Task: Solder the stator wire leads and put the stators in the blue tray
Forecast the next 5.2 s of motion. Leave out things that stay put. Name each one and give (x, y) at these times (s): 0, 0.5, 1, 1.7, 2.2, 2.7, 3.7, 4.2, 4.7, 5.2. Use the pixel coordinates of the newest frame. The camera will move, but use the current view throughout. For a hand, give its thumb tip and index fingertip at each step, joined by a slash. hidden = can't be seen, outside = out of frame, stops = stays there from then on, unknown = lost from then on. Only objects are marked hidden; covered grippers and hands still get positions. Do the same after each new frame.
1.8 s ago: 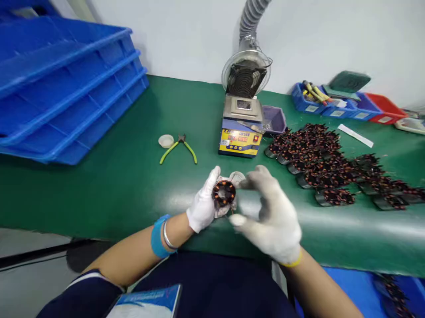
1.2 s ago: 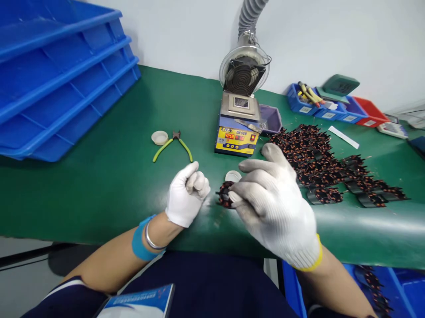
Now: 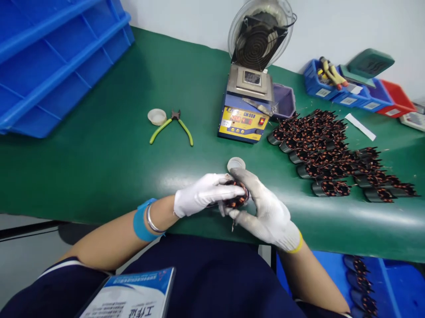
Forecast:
copper-wound stator: (236, 194) (259, 191) (264, 180) (238, 162) (236, 155) (260, 59) (323, 15) outside outside outside
left hand: (247, 192)/(243, 197) (227, 166)/(221, 175) (223, 160)/(217, 170) (215, 146)/(211, 155) (220, 147)/(214, 154) (220, 147)/(215, 152) (223, 147)/(217, 151) unknown
right hand: (235, 206)/(238, 173) (251, 197)/(259, 180) (256, 188)/(260, 171) (250, 173)/(252, 153) (249, 158)/(243, 153) (260, 54)/(260, 62) (305, 39)/(306, 51) (368, 294)/(380, 308) outside (352, 250)/(408, 260)

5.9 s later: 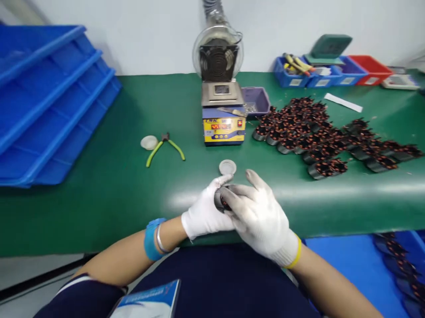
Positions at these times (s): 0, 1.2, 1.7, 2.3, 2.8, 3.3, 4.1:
copper-wound stator: (224, 199) (205, 189) (212, 194) (223, 206) (239, 194) (232, 200) (240, 166)
left hand: (242, 215)/(228, 177) (200, 167)/(191, 178) (227, 203)/(212, 173) (227, 217)/(219, 181) (223, 198)/(215, 199) (208, 189)/(206, 202) (196, 157)/(193, 167)
right hand: (233, 209)/(212, 187) (212, 185)/(213, 190) (240, 196)/(240, 205) (225, 209)/(214, 186) (234, 199)/(235, 176) (229, 206)/(228, 186) (240, 176)/(238, 156)

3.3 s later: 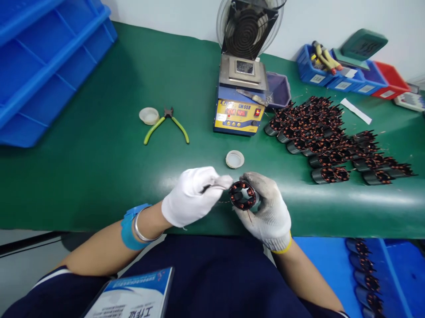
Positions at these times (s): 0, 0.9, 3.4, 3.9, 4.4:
copper-wound stator: (244, 195) (249, 160) (399, 253) outside outside
left hand: (223, 181)/(218, 195) (206, 142)/(202, 153) unknown
right hand: (238, 200)/(244, 180) (248, 169)/(249, 148) (366, 232)/(382, 234) outside (383, 281)/outside

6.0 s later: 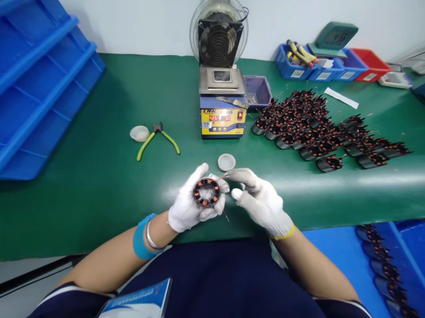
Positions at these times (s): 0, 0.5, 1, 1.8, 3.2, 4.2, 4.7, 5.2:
copper-wound stator: (207, 193) (214, 200) (221, 200) (231, 196) (255, 162) (246, 155) (260, 68) (252, 47)
left hand: (208, 163)/(223, 194) (219, 174)/(225, 210) (214, 171)/(218, 192) (231, 205)/(232, 197) (190, 146)/(194, 161) (200, 151)/(198, 160) (201, 154)/(200, 158) (201, 151)/(201, 157)
right hand: (232, 194)/(227, 183) (225, 189)/(226, 197) (226, 202)/(218, 201) (243, 199)/(237, 175) (243, 173)/(247, 156) (230, 150)/(236, 151) (238, 60)/(252, 55) (237, 24)/(245, 52)

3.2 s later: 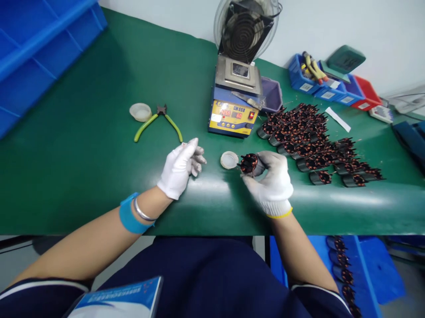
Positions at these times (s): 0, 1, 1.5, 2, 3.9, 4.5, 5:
copper-wound stator: (251, 164) (240, 155) (273, 66) (271, 39) outside hidden hidden
copper-wound stator: (320, 178) (320, 178) (320, 178) (320, 178) (320, 178) (312, 186) (219, 186)
left hand: (202, 136)/(201, 152) (210, 143)/(203, 152) stops
right hand: (245, 173)/(253, 157) (237, 148)/(241, 150) (267, 58)/(279, 57) (273, 19)/(270, 51) (367, 308)/outside (306, 192)/(317, 174) (235, 204)/(231, 193)

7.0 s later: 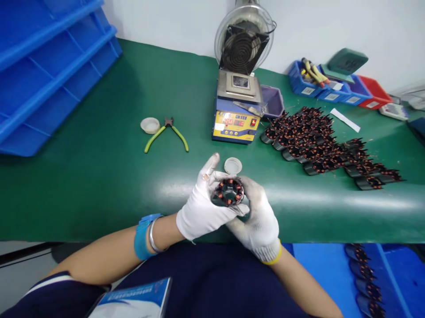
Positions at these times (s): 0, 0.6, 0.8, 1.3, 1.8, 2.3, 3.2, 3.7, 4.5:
copper-wound stator: (230, 192) (244, 205) (253, 197) (246, 198) (258, 175) (253, 168) (271, 92) (294, 109) (336, 139)
left hand: (248, 206)/(218, 155) (240, 218)/(209, 222) (219, 173)/(205, 191) (227, 176)/(213, 186) (211, 156)/(205, 163) (214, 154)/(210, 162) (215, 152)/(211, 155) (215, 154)/(211, 154) (217, 157)/(211, 154)
right hand: (226, 208)/(237, 180) (247, 210)/(248, 189) (253, 205)/(258, 184) (246, 205)/(250, 186) (251, 184)/(259, 165) (246, 177)/(249, 157) (261, 94)/(259, 84) unknown

